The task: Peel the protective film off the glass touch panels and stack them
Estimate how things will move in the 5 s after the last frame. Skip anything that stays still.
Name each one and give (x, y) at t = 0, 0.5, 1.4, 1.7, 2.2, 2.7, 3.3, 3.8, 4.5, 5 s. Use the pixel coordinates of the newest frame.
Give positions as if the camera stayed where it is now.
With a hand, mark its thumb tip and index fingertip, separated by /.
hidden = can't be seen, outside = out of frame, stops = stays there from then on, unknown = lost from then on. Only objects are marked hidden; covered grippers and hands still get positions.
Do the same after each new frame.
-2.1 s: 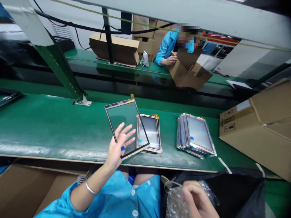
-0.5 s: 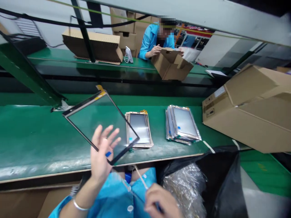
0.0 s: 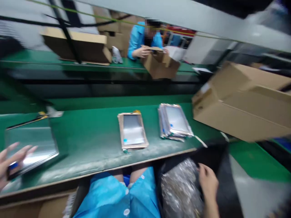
glass touch panel: (26, 155) outside outside hidden hidden hidden hidden hidden hidden hidden
glass touch panel: (133, 130) (133, 130) (133, 130) (132, 132) (126, 148) (121, 163) (117, 180) (117, 186) (114, 182) (117, 176)
right hand: (200, 164)/(199, 167) (152, 144)/(151, 143) (140, 115)/(141, 116) (138, 113)/(138, 116) (146, 121)/(141, 129) (146, 133)/(147, 143) (138, 145)/(139, 151) (154, 163)/(152, 168) (141, 154)/(141, 158) (149, 163)/(148, 169)

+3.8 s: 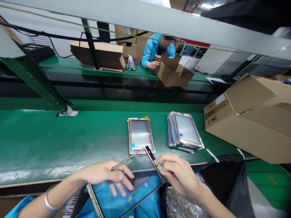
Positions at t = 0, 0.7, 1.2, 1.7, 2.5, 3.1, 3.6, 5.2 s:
glass touch panel: (127, 187) (124, 182) (126, 177) (126, 139) (134, 153) (124, 139) (124, 144) hidden
left hand: (126, 176)/(133, 179) (126, 181)/(134, 182) (131, 169)/(136, 170) (122, 140)/(125, 130) (125, 148)/(133, 141) (119, 146)/(119, 133) (123, 158)/(122, 143) unknown
right hand: (165, 169)/(163, 174) (151, 159)/(150, 163) (159, 169)/(157, 175) unknown

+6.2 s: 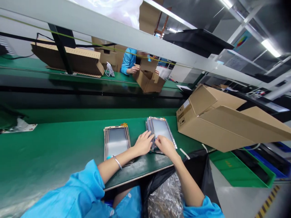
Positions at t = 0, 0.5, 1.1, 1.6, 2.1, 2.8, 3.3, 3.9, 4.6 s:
left hand: (153, 143)/(154, 135) (152, 126)/(150, 124) (151, 118)/(149, 117) (154, 114)/(153, 113) (157, 111)/(156, 112) (156, 112)/(156, 113) (161, 119)/(161, 120) (162, 120)/(162, 120) (150, 120)/(152, 119)
right hand: (157, 140)/(156, 143) (153, 123)/(156, 124) (165, 123)/(167, 123) (168, 119)/(166, 121) (159, 125)/(164, 127) (161, 124)/(160, 126) (160, 121)/(163, 124) (161, 120)/(164, 125) (160, 118)/(166, 122)

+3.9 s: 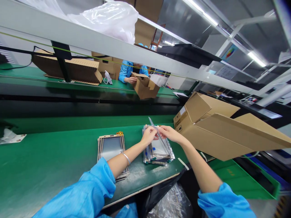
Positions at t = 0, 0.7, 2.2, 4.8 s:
glass touch panel: (161, 140) (161, 141) (98, 191) outside
clear plastic sleeve: (161, 140) (161, 141) (153, 142) (157, 143)
left hand: (158, 128)/(159, 128) (146, 129)/(148, 128) (93, 189)/(101, 179) unknown
right hand: (157, 129)/(161, 134) (156, 127)/(162, 132) (169, 138)/(169, 143) (147, 191)/(145, 202)

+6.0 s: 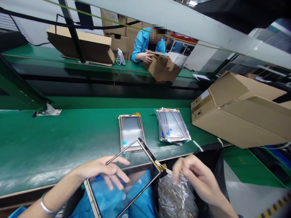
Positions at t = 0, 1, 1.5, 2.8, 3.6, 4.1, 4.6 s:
glass touch panel: (123, 180) (123, 176) (125, 139) (122, 159) (113, 136) (53, 147) outside
left hand: (119, 170)/(128, 165) (126, 167)/(133, 161) (119, 141)/(121, 131) (119, 156)/(126, 145) (111, 146)/(109, 133) unknown
right hand: (189, 173)/(191, 182) (155, 166)/(153, 170) unknown

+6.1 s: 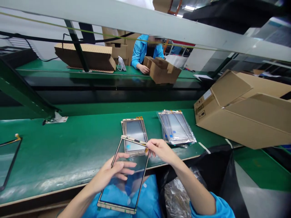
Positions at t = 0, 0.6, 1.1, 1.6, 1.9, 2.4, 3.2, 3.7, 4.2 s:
glass touch panel: (125, 174) (121, 184) (119, 188) (115, 185) (117, 188) (121, 171) (128, 146) (125, 146) (124, 154)
left hand: (124, 161)/(128, 158) (124, 177)/(131, 168) (123, 177)/(131, 169) (114, 170)/(122, 163) (123, 179)/(132, 172) (125, 160)/(132, 155) (121, 146)/(122, 133) (121, 150)/(123, 138) (117, 154)/(120, 141)
right hand: (145, 142)/(146, 151) (141, 148)/(140, 152) (146, 153)/(143, 157) (194, 156)/(196, 157) (142, 154)/(140, 155) (154, 176)/(155, 182) (157, 170)/(154, 170) (144, 170)/(143, 176) (182, 140)/(184, 141)

